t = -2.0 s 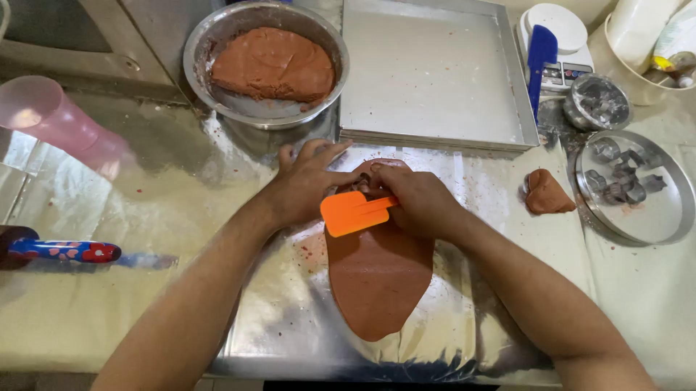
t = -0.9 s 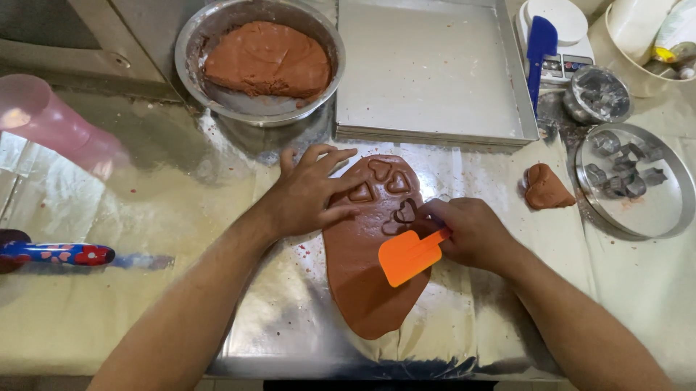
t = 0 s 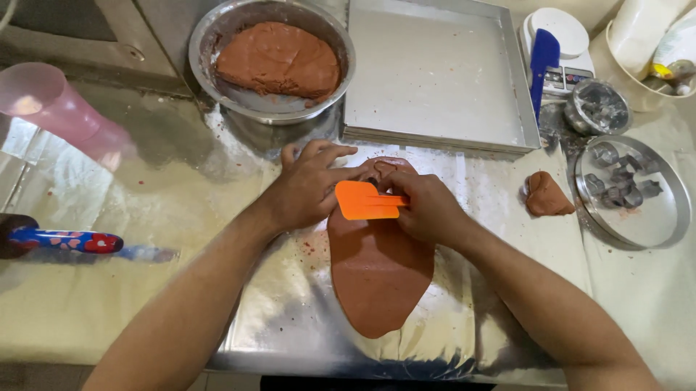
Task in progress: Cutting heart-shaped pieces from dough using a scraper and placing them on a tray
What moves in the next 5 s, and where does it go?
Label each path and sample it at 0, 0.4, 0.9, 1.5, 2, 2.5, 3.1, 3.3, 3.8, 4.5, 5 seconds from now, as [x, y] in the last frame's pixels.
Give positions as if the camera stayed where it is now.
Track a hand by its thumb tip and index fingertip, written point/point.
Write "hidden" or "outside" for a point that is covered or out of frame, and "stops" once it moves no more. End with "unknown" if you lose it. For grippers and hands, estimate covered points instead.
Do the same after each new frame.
orange plastic spatula: [376, 201] [371, 206] [369, 206] [371, 186] [369, 198] [366, 198] [364, 227] [365, 224] [364, 218] [419, 137] [409, 139]
metal heart-shaped cookie cutter: [371, 180] [370, 185] [371, 187] hidden hidden hidden [372, 193] [370, 190] [369, 190] [386, 176] [383, 182]
left hand: [346, 187]/[361, 176] [342, 194]/[368, 177] [349, 204]/[374, 178] [362, 198]/[362, 143] [360, 196]/[368, 178] [357, 192]/[370, 181] [356, 202]/[366, 186] [357, 199]/[367, 187] [356, 197]/[365, 184] [371, 194]/[375, 175] [378, 200]/[388, 159]
right hand: [383, 207]/[383, 192] [395, 211]/[384, 196] [393, 209]/[378, 195] [390, 202]/[374, 180] [393, 206]/[383, 194] [393, 206]/[387, 198] [388, 210]/[371, 193] [388, 210]/[372, 192] [386, 209]/[376, 194] [398, 170]/[399, 180] [397, 178]/[394, 187]

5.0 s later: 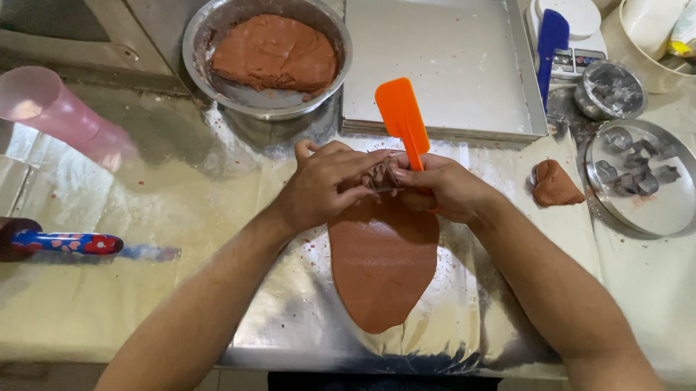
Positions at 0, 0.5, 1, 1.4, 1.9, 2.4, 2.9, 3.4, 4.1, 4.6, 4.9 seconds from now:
orange plastic spatula: [408, 130] [399, 147] [381, 170] [376, 175] [368, 176] [362, 170] [363, 178] [362, 186] [365, 185] [460, 150] [489, 188]
metal heart-shaped cookie cutter: [382, 176] [370, 175] [366, 186] [364, 190] hidden hidden hidden hidden hidden hidden [445, 198]
left hand: [377, 195]/[386, 152] [365, 191]/[357, 182] [362, 198]/[351, 194] [353, 195]/[347, 187] [356, 193]/[363, 164] [361, 190]/[363, 165] [353, 202]/[370, 149] [353, 207]/[364, 143] [350, 203]/[368, 171] [361, 191]/[371, 162] [371, 195]/[372, 178]
right hand: [397, 171]/[394, 180] [382, 187]/[380, 171] [374, 188]/[374, 174] [373, 203]/[374, 171] [379, 196]/[373, 167] [382, 193]/[372, 174] [384, 197]/[375, 187] [384, 199]/[370, 185] [379, 195]/[361, 178] [442, 168]/[435, 155] [460, 194]/[455, 190]

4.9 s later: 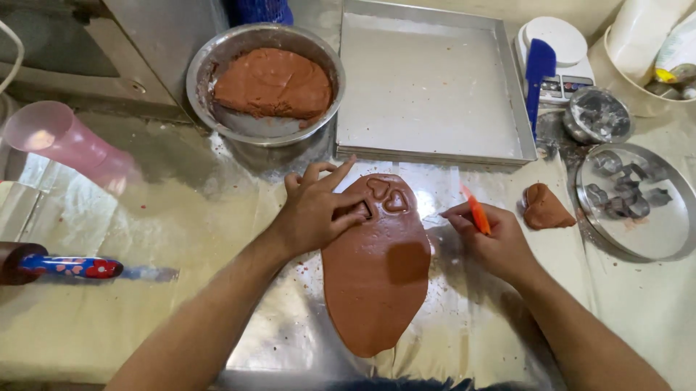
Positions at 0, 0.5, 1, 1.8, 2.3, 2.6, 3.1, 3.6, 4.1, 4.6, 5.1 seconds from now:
orange plastic spatula: [477, 213] [480, 204] [477, 212] [470, 222] [467, 224] [466, 224] [468, 224] [469, 224] [460, 229] [403, 244] [393, 183]
metal heart-shaped cookie cutter: [435, 222] [436, 225] [436, 232] [436, 238] [433, 239] [434, 239] [434, 239] [435, 239] [413, 225] [386, 209] hidden
left hand: [363, 219]/[364, 202] [361, 217]/[364, 203] [361, 218]/[363, 204] [362, 220]/[361, 203] [361, 216]/[363, 202] [362, 216]/[363, 201] [361, 207]/[363, 182] [347, 203]/[354, 179] [386, 222]/[398, 194] [390, 219]/[389, 184] [349, 200]/[351, 181]
right hand: [450, 219]/[445, 215] [447, 216]/[443, 216] [447, 226]/[443, 227] [444, 233]/[439, 236] [443, 233]/[437, 237] [444, 233]/[437, 237] [444, 235]/[439, 239] [443, 236]/[438, 238] [421, 240]/[421, 216] [402, 220]/[390, 215] [398, 196]/[391, 180]

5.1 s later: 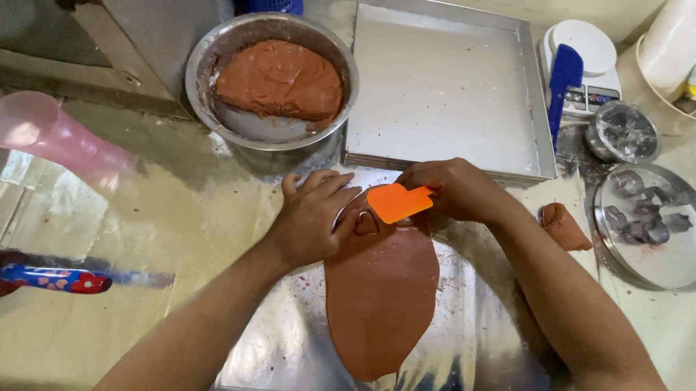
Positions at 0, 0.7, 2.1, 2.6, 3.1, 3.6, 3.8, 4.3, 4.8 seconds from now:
orange plastic spatula: [407, 201] [404, 200] [600, 103] [562, 118] [570, 133] stops
left hand: [357, 214]/[360, 193] [371, 219]/[367, 214] [402, 214]/[386, 186] [395, 212]/[387, 188] [389, 214]/[381, 190] [383, 224]/[375, 187] [378, 224]/[373, 185] stops
right hand: [409, 212]/[403, 194] [399, 218]/[391, 196] [583, 131]/[574, 122] [560, 153]/[566, 147] [441, 195]/[428, 167] [385, 212]/[378, 195] stops

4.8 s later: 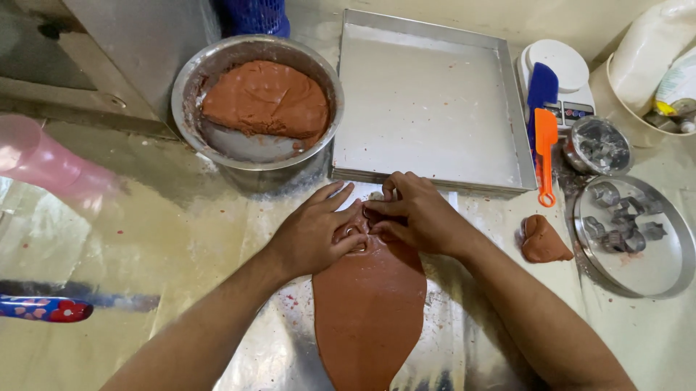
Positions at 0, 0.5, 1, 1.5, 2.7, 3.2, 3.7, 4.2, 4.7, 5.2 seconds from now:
metal heart-shaped cookie cutter: [372, 213] [371, 213] [372, 213] [373, 214] [374, 216] [370, 212] [433, 204] [413, 209] [391, 246] [392, 244]
heart-shaped brown dough piece: hidden hidden hidden hidden hidden [371, 215] [432, 207] [413, 213] [392, 248] [391, 246]
left hand: [361, 240]/[360, 203] [365, 239]/[359, 203] [366, 240]/[359, 202] [366, 239]/[360, 203] [352, 229]/[362, 203] [347, 227]/[363, 204] [351, 228]/[362, 205] [377, 228]/[391, 209] [366, 234]/[388, 227] [374, 239]/[391, 226]
right hand: [373, 229]/[367, 208] [374, 226]/[367, 205] [374, 226]/[367, 204] [375, 231]/[368, 209] [376, 231]/[369, 211] [378, 220]/[374, 198] [446, 202]/[424, 194] [421, 208]/[423, 213] [392, 266]/[396, 248] [397, 263]/[389, 241]

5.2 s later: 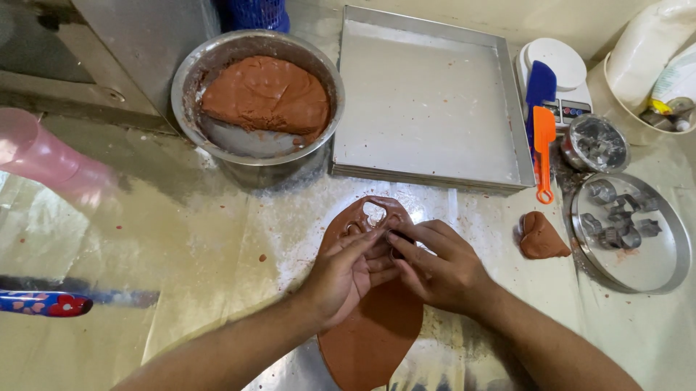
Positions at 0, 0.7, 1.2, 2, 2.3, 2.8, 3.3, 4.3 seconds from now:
metal heart-shaped cookie cutter: [394, 239] [395, 233] [422, 203] stops
heart-shaped brown dough piece: [392, 241] [391, 239] [392, 238] [391, 225] [394, 227] [393, 231] [401, 217] [359, 149]
left hand: [375, 235]/[391, 222] [381, 243]/[395, 230] [381, 236]/[397, 229] [354, 226]/[393, 218] [361, 231]/[391, 205] [364, 231]/[387, 205] [347, 213]/[374, 197] [311, 176]/[326, 183]
right hand: [398, 258]/[391, 237] [412, 238]/[404, 227] [435, 203]/[436, 197] [402, 244]/[403, 206] [399, 233]/[395, 212] [392, 243]/[399, 227] [405, 210]/[406, 195] [353, 137]/[352, 133]

